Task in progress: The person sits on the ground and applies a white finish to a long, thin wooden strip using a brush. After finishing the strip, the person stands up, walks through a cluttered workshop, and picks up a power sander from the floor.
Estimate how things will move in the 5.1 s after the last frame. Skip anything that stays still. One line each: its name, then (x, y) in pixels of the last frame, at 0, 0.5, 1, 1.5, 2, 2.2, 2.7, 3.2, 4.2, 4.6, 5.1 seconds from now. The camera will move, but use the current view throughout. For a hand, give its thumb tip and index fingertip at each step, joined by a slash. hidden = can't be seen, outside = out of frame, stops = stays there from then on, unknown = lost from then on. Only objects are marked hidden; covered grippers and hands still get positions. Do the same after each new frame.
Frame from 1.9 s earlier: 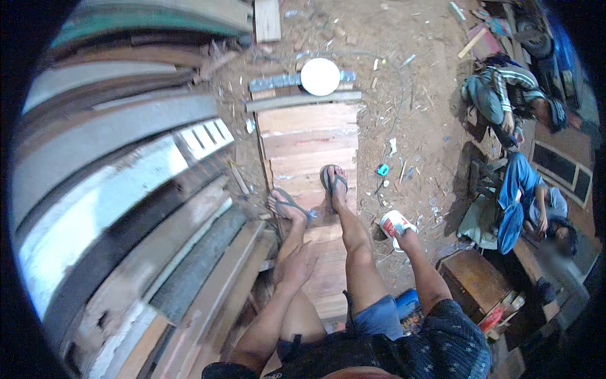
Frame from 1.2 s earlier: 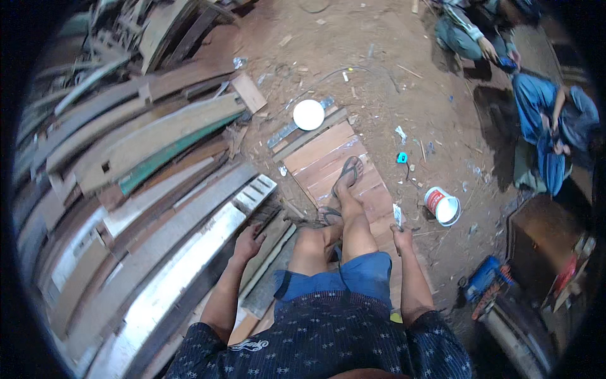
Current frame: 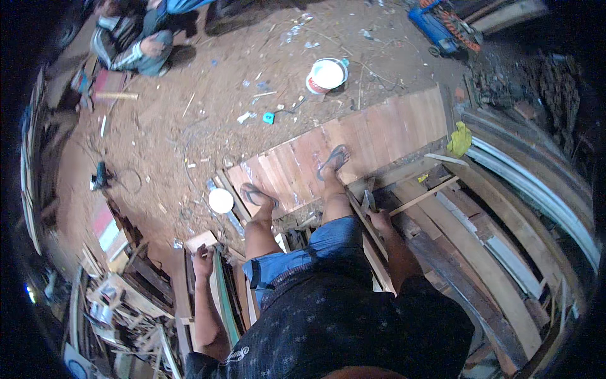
metal putty knife: (370, 202) (411, 200) (460, 188) (480, 147) (486, 86) (486, 62) (464, 51) (453, 53) (401, 99) (367, 103) (306, 128)
left hand: (213, 249)/(205, 244) (298, 166)/(285, 158) (506, 67)/(494, 72) (572, 82)/(558, 74) (595, 183)/(588, 156) (583, 194)/(574, 177) (583, 220)/(575, 207) (503, 201)/(489, 200) (426, 241)/(421, 239) (422, 236)/(418, 234) (381, 265)/(378, 261)
right hand: (367, 209)/(373, 212) (405, 205)/(405, 211) (455, 193)/(453, 201) (476, 152)/(476, 158) (486, 90)/(490, 96) (483, 65)/(488, 71) (468, 58)/(471, 59) (457, 59)/(461, 59) (411, 105)/(412, 98) (378, 107)/(378, 94) (318, 133)/(323, 121)

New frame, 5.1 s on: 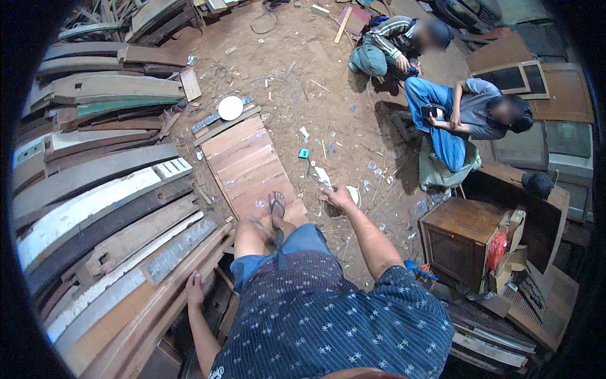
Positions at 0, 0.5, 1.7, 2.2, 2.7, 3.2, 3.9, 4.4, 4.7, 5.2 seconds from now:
metal putty knife: (325, 180) (378, 171) (366, 182) (331, 180) (291, 143) (258, 122) (235, 158) (254, 156) (256, 153) (256, 163)
left hand: (198, 274)/(198, 270) (174, 238)/(178, 240) (175, 209)/(178, 215) (177, 204)/(180, 207) (202, 199)/(202, 201) (264, 140)/(259, 141) (236, 170)/(237, 173) (247, 167)/(248, 169) (250, 163)/(251, 163) (251, 172)/(249, 175)
right hand: (323, 190)/(331, 193) (368, 177)/(366, 179) (350, 181)/(348, 182) (323, 189)/(324, 193) (284, 147)/(289, 147) (260, 130)/(267, 132) (313, 156)/(315, 160) (326, 199)/(327, 200) (349, 227)/(353, 234) (352, 207)/(351, 212)

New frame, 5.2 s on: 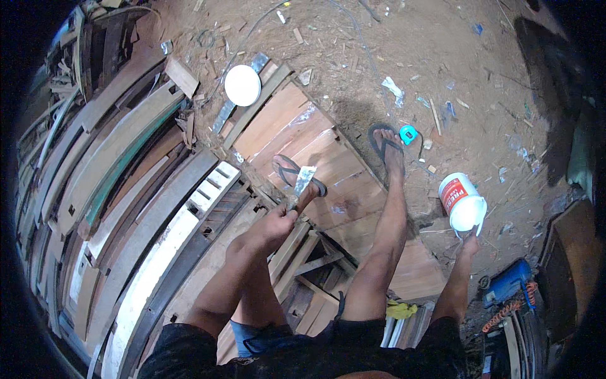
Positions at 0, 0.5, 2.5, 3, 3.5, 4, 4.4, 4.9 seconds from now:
white bucket with red label: (462, 202) (404, 123) (325, 55) (325, 55) (325, 55) (325, 54) (324, 58) (302, 75)
round white lid: (242, 85) (242, 85) (239, 88) (240, 87) (298, 50) (311, 50) (310, 53) (294, 71)
metal putty knife: (301, 186) (303, 191) (367, 79) (396, 117) (370, 49) (376, 49) (373, 53) (346, 85)
left hand: (292, 214)/(292, 213) (297, 219)/(299, 212) (248, 103)/(251, 106) (241, 102)/(241, 99) (291, 60)/(288, 49) (298, 56)/(286, 49) (270, 103)/(256, 93) (239, 269)/(246, 274)
right hand: (473, 219)/(471, 222) (418, 135)/(412, 146) (369, 81)/(374, 97) (384, 122)/(387, 125) (355, 58)/(361, 56) (356, 58)/(366, 56) (355, 56)/(362, 64) (330, 69)/(341, 74)

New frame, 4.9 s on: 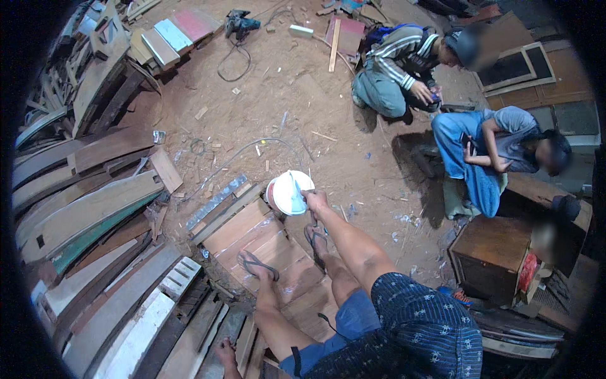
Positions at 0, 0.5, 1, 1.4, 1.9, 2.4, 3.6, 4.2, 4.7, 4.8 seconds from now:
white bucket with red label: (289, 194) (352, 221) (403, 234) (417, 261) (426, 262) (440, 255) (450, 248) stops
round white lid: (294, 192) (356, 223) (409, 237) (422, 264) (432, 264) (446, 256) (455, 252) stops
metal putty knife: (309, 201) (376, 233) (422, 232) (432, 252) (440, 261) (448, 255) (443, 258) (408, 201) (349, 165) (341, 176)
left hand: (225, 336)/(231, 341) (283, 346)/(290, 346) (312, 361)/(314, 356) outside outside (391, 369)/(388, 372) (391, 360)/(393, 359) (330, 359)/(323, 355) (354, 327)/(352, 326) (354, 322)/(352, 320)
right hand: (303, 193)/(305, 195) (362, 221)/(364, 224) (416, 234)/(419, 234) (428, 257)/(430, 257) (435, 264)/(437, 266) (448, 256)/(448, 258) (440, 263)/(440, 265) (408, 211)/(406, 210) (355, 177)/(359, 177) (344, 190)/(349, 190)

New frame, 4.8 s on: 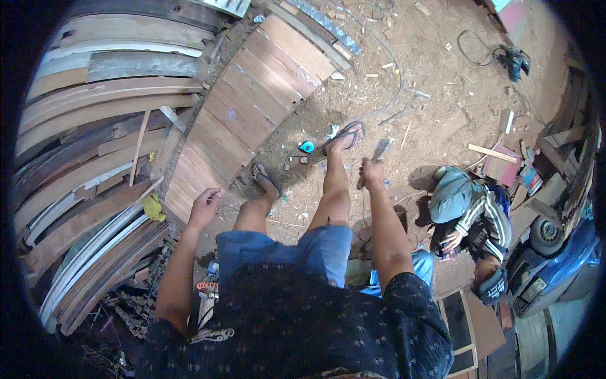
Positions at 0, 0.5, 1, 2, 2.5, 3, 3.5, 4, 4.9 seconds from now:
metal putty knife: (378, 154) (326, 143) (326, 145) (527, 145) hidden hidden hidden hidden hidden
teal and pink tape measure: (307, 147) (313, 143) (312, 145) (521, 142) hidden hidden hidden hidden hidden
left hand: (219, 194)/(219, 190) (199, 211)/(198, 210) (200, 192)/(199, 189) (277, 111)/(275, 113) unknown
right hand: (363, 158)/(363, 163) (306, 142)/(315, 149) (309, 144)/(317, 146) (511, 134)/(506, 141) unknown

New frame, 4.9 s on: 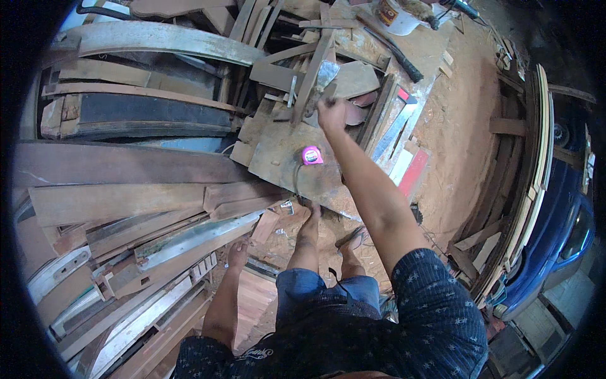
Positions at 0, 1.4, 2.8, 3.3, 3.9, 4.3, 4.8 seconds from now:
left hand: (247, 242)/(243, 240) (331, 306)/(348, 293) (360, 332)/(374, 311) (360, 331)/(373, 310) (360, 327)/(377, 309) (377, 311)/(398, 309) (394, 320)/(421, 313)
right hand: (319, 104)/(328, 105) (370, 340)/(381, 328) (369, 337)/(385, 322) (372, 342)/(388, 324) (364, 352)/(382, 336) (379, 349)/(393, 336) (408, 346)/(418, 332)

